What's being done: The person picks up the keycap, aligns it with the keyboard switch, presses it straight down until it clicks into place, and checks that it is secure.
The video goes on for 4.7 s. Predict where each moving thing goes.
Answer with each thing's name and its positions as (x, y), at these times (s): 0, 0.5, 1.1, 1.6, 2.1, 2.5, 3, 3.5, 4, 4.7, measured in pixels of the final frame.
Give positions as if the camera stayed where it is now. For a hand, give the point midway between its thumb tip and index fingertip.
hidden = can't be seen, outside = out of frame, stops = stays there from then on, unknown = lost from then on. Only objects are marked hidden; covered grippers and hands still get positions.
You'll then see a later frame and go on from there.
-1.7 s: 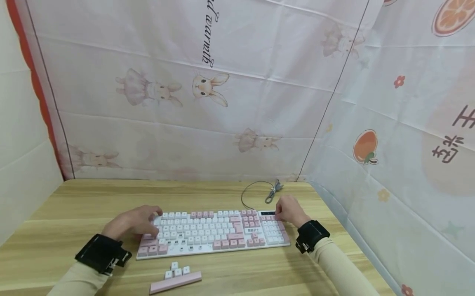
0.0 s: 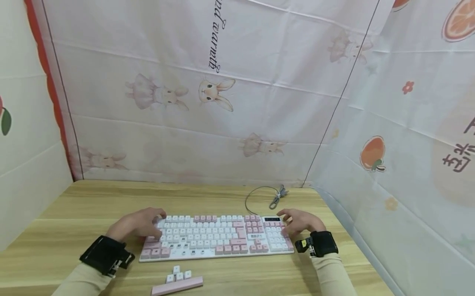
small white keycap: (176, 269) (176, 269) (176, 269) (176, 269) (176, 269) hidden hidden hidden (177, 267) (177, 259)
left hand: (161, 227) (161, 226) (161, 226) (175, 233) (180, 256) (183, 274) (176, 265) (177, 266) (176, 269) (176, 260)

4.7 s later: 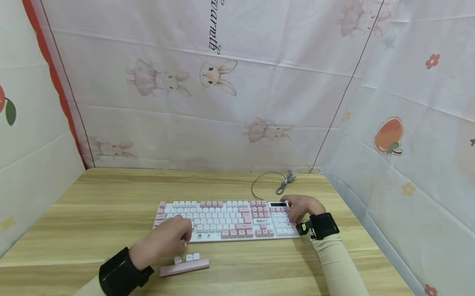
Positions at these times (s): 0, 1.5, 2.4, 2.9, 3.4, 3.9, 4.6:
small white keycap: (184, 243) (187, 227) (193, 221) (193, 221) (193, 219) hidden hidden
left hand: (182, 244) (188, 226) (191, 221) stops

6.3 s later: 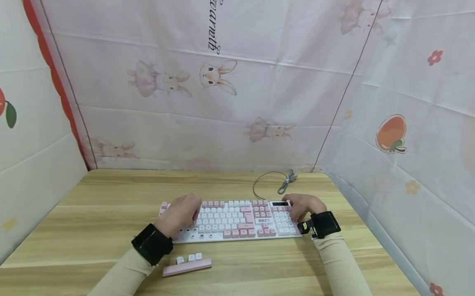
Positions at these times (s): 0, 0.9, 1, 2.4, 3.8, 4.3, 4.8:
left hand: (190, 219) (191, 219) (191, 219) (189, 243) (177, 254) (180, 254) (181, 250)

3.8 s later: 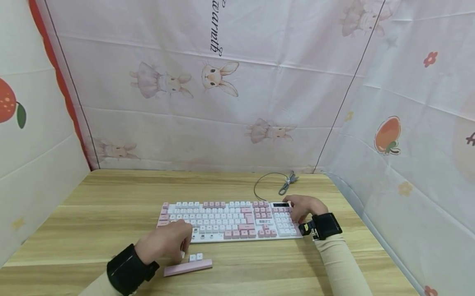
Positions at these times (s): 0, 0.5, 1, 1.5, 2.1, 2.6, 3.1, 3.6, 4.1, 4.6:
small white keycap: (183, 255) (185, 255) (185, 253) (186, 246) (185, 235) (184, 228) (185, 225) (184, 226) (184, 226) hidden
left hand: (178, 254) (181, 254) (182, 250) (182, 245) (184, 236) (184, 229) (184, 226) (182, 225) stops

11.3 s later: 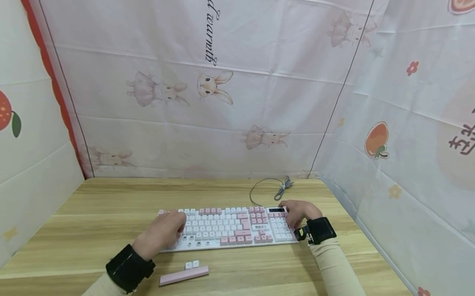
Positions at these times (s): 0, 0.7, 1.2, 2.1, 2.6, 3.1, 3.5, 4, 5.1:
left hand: (178, 232) (176, 233) (176, 233) (173, 231) (175, 232) (179, 232) (184, 237) (188, 250) (185, 257)

